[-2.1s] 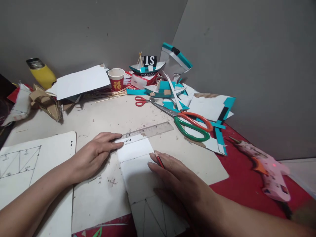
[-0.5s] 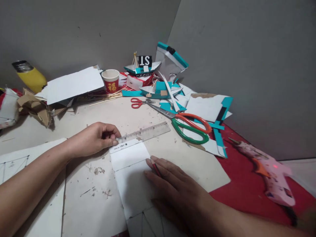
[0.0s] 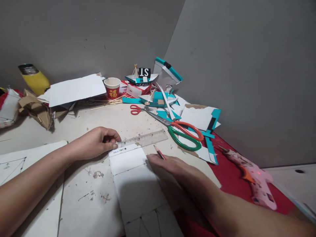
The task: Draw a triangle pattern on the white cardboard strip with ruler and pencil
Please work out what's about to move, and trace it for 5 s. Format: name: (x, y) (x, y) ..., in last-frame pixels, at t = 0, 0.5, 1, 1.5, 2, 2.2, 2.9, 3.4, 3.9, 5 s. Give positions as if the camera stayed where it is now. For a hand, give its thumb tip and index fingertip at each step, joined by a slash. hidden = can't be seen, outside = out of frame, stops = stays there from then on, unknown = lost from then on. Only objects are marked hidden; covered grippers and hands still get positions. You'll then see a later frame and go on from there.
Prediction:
clear plastic ruler: (139, 142) (136, 142) (138, 142) (138, 143) (137, 143) (137, 143) (137, 143) (138, 143) (137, 141) (128, 128)
red and black pencil: (162, 157) (166, 143) (164, 146) (163, 151) (162, 152) (162, 153) (162, 154) (163, 154) (164, 155) (162, 150)
left hand: (121, 145)/(121, 146) (118, 146)/(121, 148) (119, 151)/(121, 145) (119, 152)/(121, 145) (118, 153)/(121, 145) (118, 153)/(121, 146) (118, 153)/(121, 146) (117, 153)/(121, 147) (118, 152)/(120, 147) (117, 130)/(114, 136)
right hand: (166, 181)/(150, 163) (136, 142)/(134, 145) (134, 149)/(136, 150) (133, 153)/(134, 156) (132, 153)/(134, 157) (132, 153)/(134, 157) (133, 154)/(133, 158) (133, 154)/(134, 158) (133, 154)/(133, 158) (133, 150)/(132, 153)

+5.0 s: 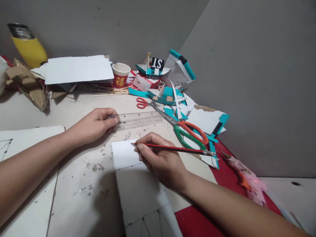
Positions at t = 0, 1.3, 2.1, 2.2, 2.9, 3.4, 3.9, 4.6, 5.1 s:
clear plastic ruler: (135, 120) (154, 121) (154, 127) (155, 126) (164, 112) (156, 126) (145, 130) (151, 139) (163, 148)
red and black pencil: (172, 148) (209, 149) (206, 149) (206, 148) (194, 141) (200, 153) (188, 153) (187, 152) (191, 160)
left hand: (123, 121)/(118, 127) (143, 130)/(137, 129) (139, 128)/(138, 129) (140, 128)/(139, 128) (156, 130)/(144, 126) (134, 80)/(130, 93) (135, 100)/(132, 102) (130, 126)/(134, 129) (132, 155)/(142, 148)
right hand: (138, 145)/(137, 148) (191, 118)/(178, 114) (186, 118)/(174, 114) (187, 117)/(174, 114) (179, 111)/(167, 110) (155, 138)/(154, 148) (148, 150)/(137, 140) (160, 148)/(154, 130) (169, 156)/(162, 144)

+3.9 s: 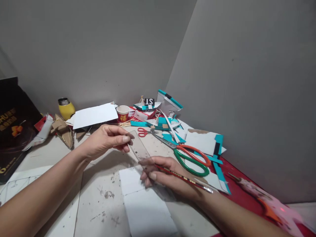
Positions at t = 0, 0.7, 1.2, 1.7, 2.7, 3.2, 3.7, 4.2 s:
clear plastic ruler: (143, 158) (152, 165) (165, 173) (165, 172) (164, 171) (164, 170) (164, 170) (155, 175)
red and black pencil: (179, 176) (182, 176) (192, 185) (192, 184) (191, 183) (191, 184) (209, 170) (157, 145)
left hand: (132, 140)/(132, 140) (134, 155)/(138, 157) (138, 180)/(146, 174) (165, 232)/(161, 198) (152, 231)/(155, 190) (150, 230)/(155, 191) (149, 229)/(156, 190) outside/(155, 193)
right hand: (148, 174)/(140, 167) (160, 173)/(153, 157) (172, 181)/(165, 169) unknown

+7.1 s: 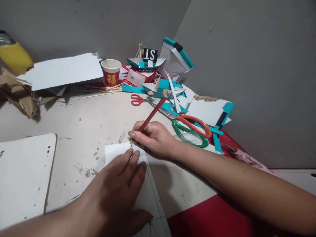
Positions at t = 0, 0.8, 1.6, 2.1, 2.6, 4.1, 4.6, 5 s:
clear plastic ruler: (146, 149) (146, 150) (155, 145) (156, 147) (155, 156) (163, 179) (151, 170) (145, 165)
red and black pencil: (151, 116) (151, 117) (199, 159) (181, 156) (186, 168) (210, 205) (184, 193) (175, 185)
left hand: (148, 213)/(144, 165) (151, 216)/(146, 168) (150, 215)/(145, 166) (151, 215)/(145, 169) (150, 208)/(151, 189) outside outside (148, 233)/outside
right hand: (129, 134)/(136, 141) (130, 135)/(134, 142) (157, 140)/(147, 134) (168, 151)/(157, 142) (170, 162)/(158, 152) (194, 180)/(173, 175) (172, 172)/(153, 171) (160, 169)/(148, 165)

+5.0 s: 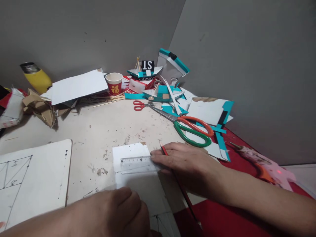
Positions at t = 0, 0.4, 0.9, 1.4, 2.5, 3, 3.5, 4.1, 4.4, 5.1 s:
clear plastic ruler: (150, 164) (146, 157) (140, 151) (140, 150) (139, 150) (139, 150) (136, 153) stops
red and black pencil: (178, 180) (172, 172) (162, 166) (161, 164) (161, 163) (189, 145) (148, 120) (145, 125) (145, 127) (148, 125)
left hand: (155, 220)/(144, 229) (145, 193)/(145, 189) (133, 176)/(129, 161) (131, 175)/(127, 160) (134, 176)/(127, 159) (135, 177)/(128, 159) (135, 177)/(129, 161) (135, 176)/(129, 159) (135, 177)/(129, 160) (136, 178)/(131, 163)
right hand: (163, 166)/(153, 164) (156, 162)/(147, 156) (148, 158)/(141, 153) (148, 156)/(140, 151) (147, 154)/(141, 152) (147, 143)/(135, 139) (121, 139)/(128, 144) (121, 143)/(127, 146) stops

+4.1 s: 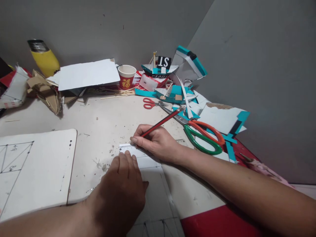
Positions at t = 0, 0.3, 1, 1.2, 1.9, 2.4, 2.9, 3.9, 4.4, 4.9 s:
clear plastic ruler: (143, 152) (143, 153) (144, 153) (144, 154) (144, 154) (144, 154) (144, 154) (150, 150) (154, 156) (170, 178)
red and black pencil: (159, 124) (159, 125) (163, 124) (162, 126) (161, 126) (161, 126) (160, 126) (204, 145) (187, 164) (228, 201)
left hand: (142, 176)/(136, 157) (142, 177)/(136, 158) (143, 178)/(138, 162) (144, 177)/(139, 163) (141, 181)/(140, 165) (141, 182)/(140, 165) (140, 181)/(140, 164) (140, 179)/(140, 165) (136, 182)/(141, 169) outside/(163, 235)
right hand: (131, 139)/(135, 144) (131, 138)/(136, 144) (132, 139)/(137, 144) (132, 140)/(136, 144) (131, 141)/(135, 145) (132, 141)/(135, 145) (132, 142)/(135, 145) (151, 129)/(143, 131) (173, 160)/(162, 150) (211, 183)/(190, 172)

